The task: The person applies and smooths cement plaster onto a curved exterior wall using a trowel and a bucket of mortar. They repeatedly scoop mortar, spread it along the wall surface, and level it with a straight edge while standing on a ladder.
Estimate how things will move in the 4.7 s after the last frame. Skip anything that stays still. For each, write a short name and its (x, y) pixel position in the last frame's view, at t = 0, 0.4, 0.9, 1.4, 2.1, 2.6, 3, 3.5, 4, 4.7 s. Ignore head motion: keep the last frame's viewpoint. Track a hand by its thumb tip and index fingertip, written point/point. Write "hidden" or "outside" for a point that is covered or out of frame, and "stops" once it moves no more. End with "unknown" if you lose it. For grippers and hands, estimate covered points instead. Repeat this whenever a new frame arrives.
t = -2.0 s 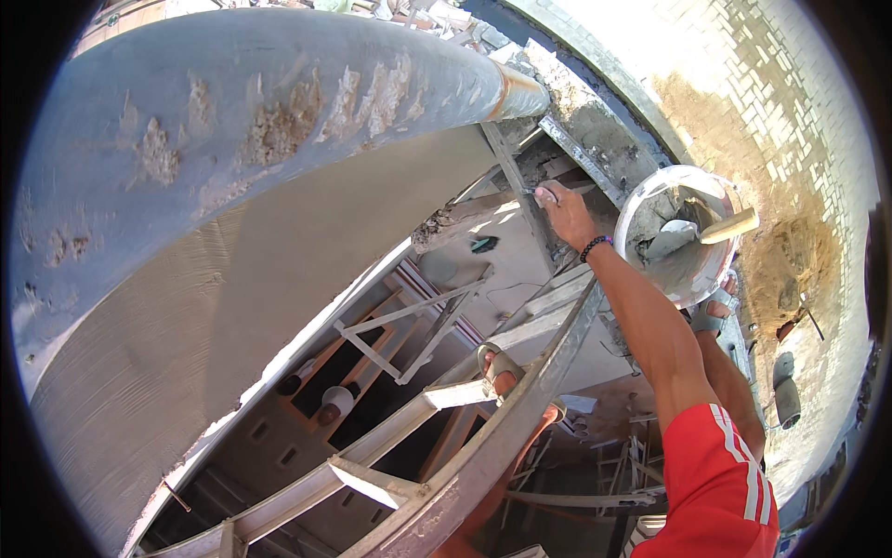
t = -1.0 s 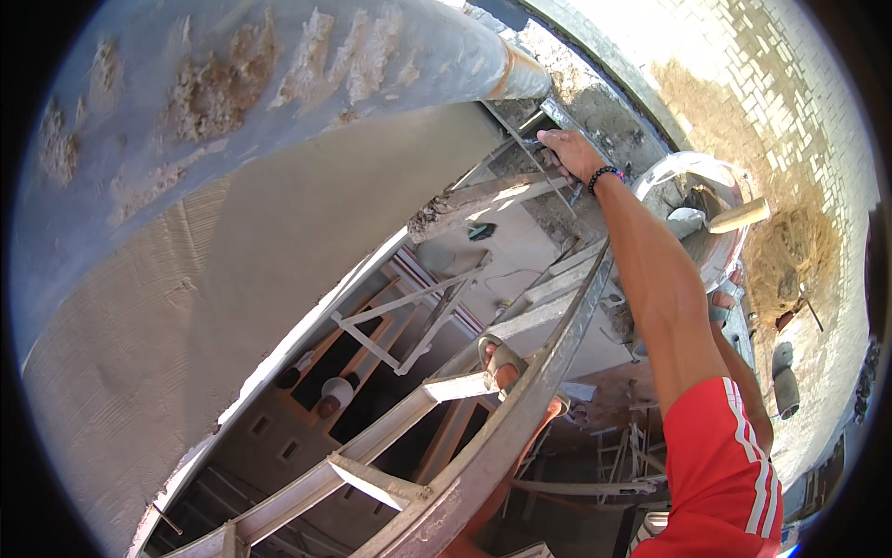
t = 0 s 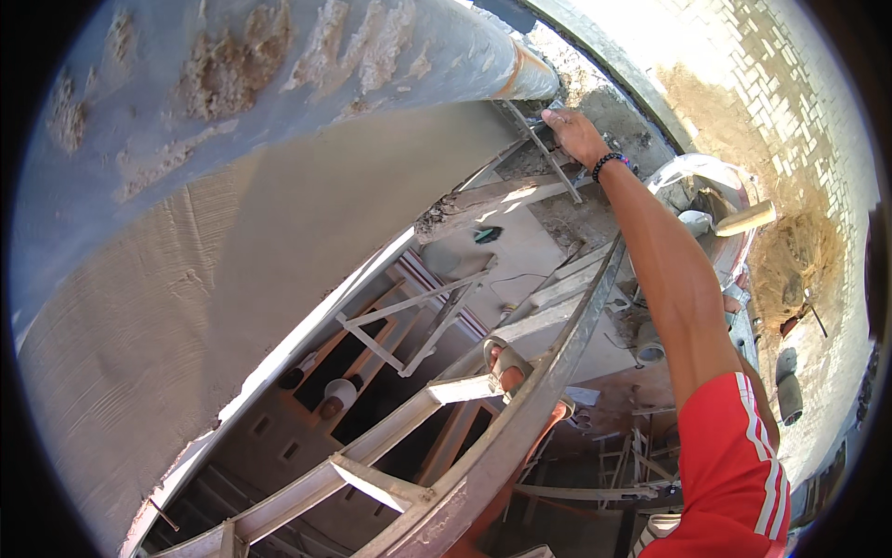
long metal plastering trowel: (544, 149) (534, 142) (515, 158) (516, 202) (529, 141) (497, 178) (394, 279) hidden (452, 353) (140, 514)
right hand: (539, 114)/(543, 124) (526, 109)/(533, 115) (514, 125)/(520, 134) (542, 181)/(535, 188) (523, 105)/(529, 123) (479, 125)/(493, 141) (351, 188)/(401, 206) unknown

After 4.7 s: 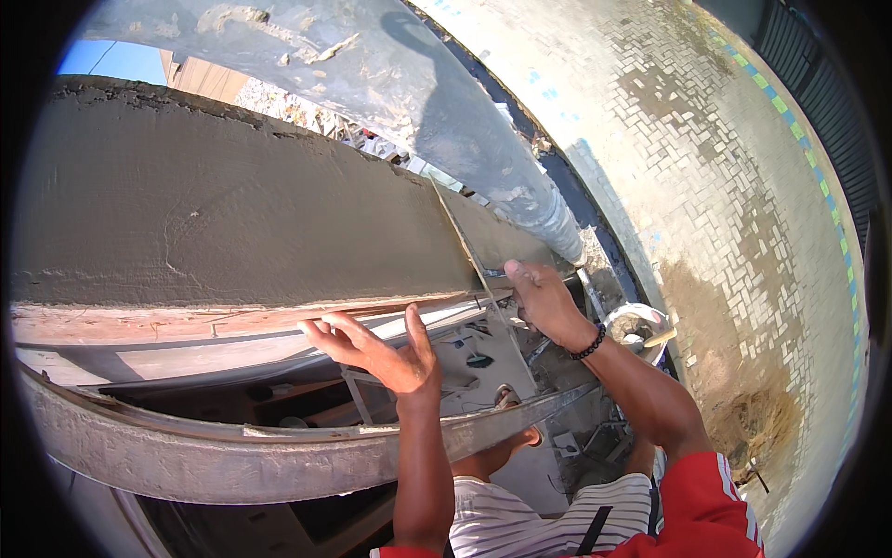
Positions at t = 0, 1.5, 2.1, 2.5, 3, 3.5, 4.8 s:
long metal plastering trowel: (486, 287) (512, 317) (555, 339) (542, 342) (551, 330) (536, 298) (547, 305)
right hand: (508, 266)/(511, 289) (528, 317)/(530, 310) (575, 331)/(562, 344) (562, 331)/(546, 339) (573, 316)/(555, 324) (545, 272)/(543, 289) (559, 280)/(550, 294)

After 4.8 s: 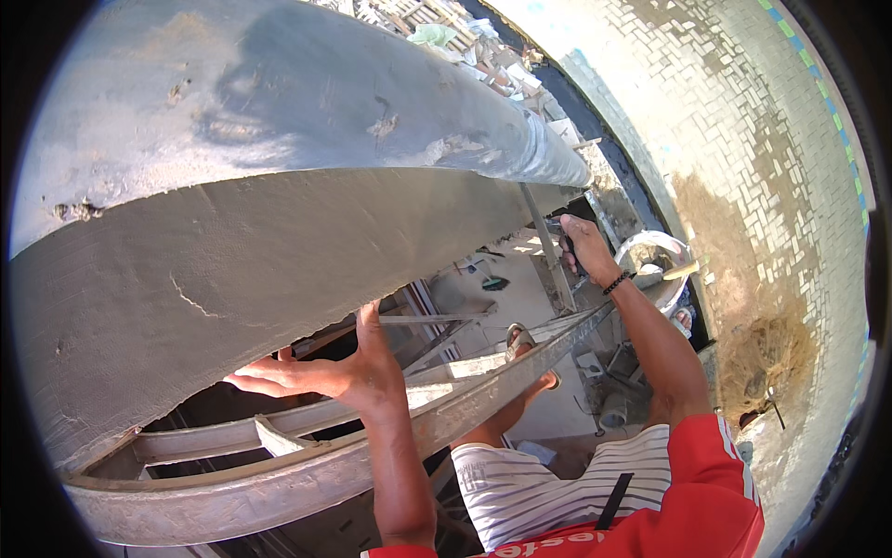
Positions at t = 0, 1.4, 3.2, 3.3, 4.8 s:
long metal plastering trowel: (549, 247) (490, 238) (487, 244) (477, 255) (562, 285)
right hand: (560, 217)/(552, 233) (507, 215)/(500, 209) (505, 211)/(499, 218) (496, 220)/(489, 221) (573, 285)/(556, 286)

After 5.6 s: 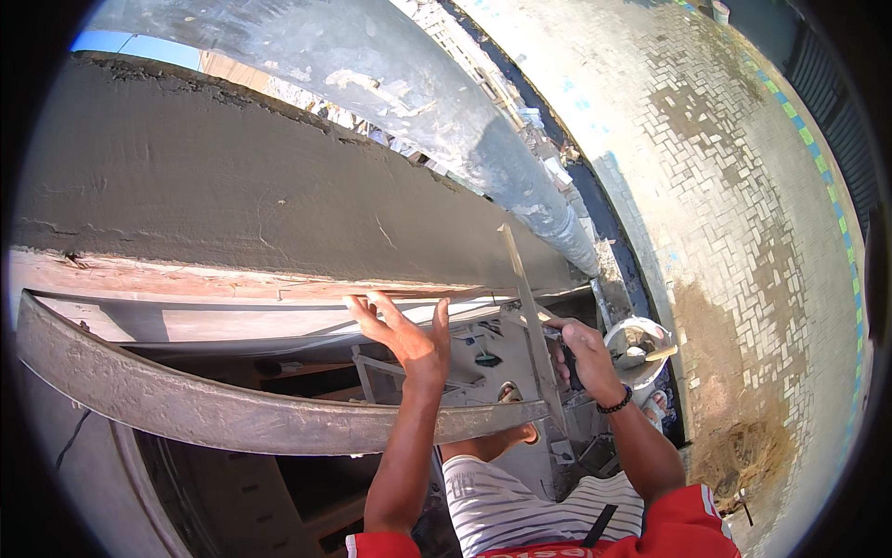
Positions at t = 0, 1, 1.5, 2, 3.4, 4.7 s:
long metal plastering trowel: (537, 332) (359, 269) (501, 282) (461, 264) (502, 325) (323, 341)
left hand: (442, 301)/(368, 290) (372, 284)/(268, 272) (368, 291)/(261, 277) (368, 291)/(256, 280) unknown
right hand: (567, 325)/(546, 327) (414, 245)/(411, 270) (528, 256)/(518, 281) (487, 240)/(486, 244) (535, 309)/(503, 312) (406, 334)/(388, 300)

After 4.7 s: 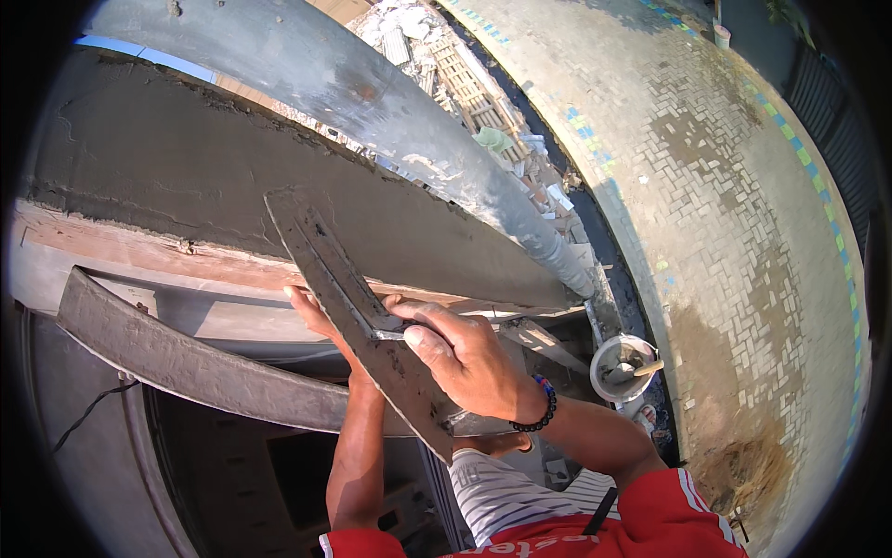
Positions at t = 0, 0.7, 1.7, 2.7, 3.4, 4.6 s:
long metal plastering trowel: (365, 328) (388, 248) (409, 262) hidden (253, 160) (382, 287)
left hand: (396, 299)/(309, 284) (403, 289)/(339, 272) (237, 248)/(120, 235) (227, 230)/(125, 191) (226, 235)/(109, 204) unknown
right hand: (427, 323)/(414, 301) (403, 213)/(408, 234) (417, 203)/(422, 227) unknown

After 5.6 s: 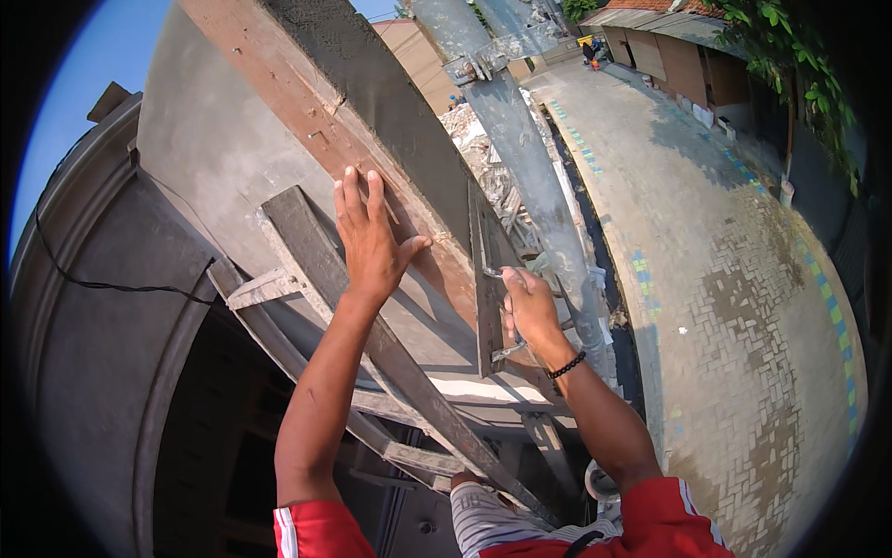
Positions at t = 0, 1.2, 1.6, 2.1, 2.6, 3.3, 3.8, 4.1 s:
long metal plastering trowel: (486, 282) (564, 335) (571, 340) (574, 343) (568, 343) (503, 301) (438, 310) (522, 328)
left hand: (420, 241)/(375, 172) (436, 185)/(413, 148) (431, 191)/(407, 152) (430, 197)/(403, 155) (424, 219)/(387, 164) (414, 243)/(367, 176) (412, 241)/(365, 175) unknown
right hand: (507, 276)/(498, 279) (589, 311)/(576, 335) (595, 316)/(584, 342) (600, 318)/(589, 347) (595, 330)/(582, 325) (525, 280)/(519, 295) (494, 319)/(467, 312) (544, 317)/(529, 320)

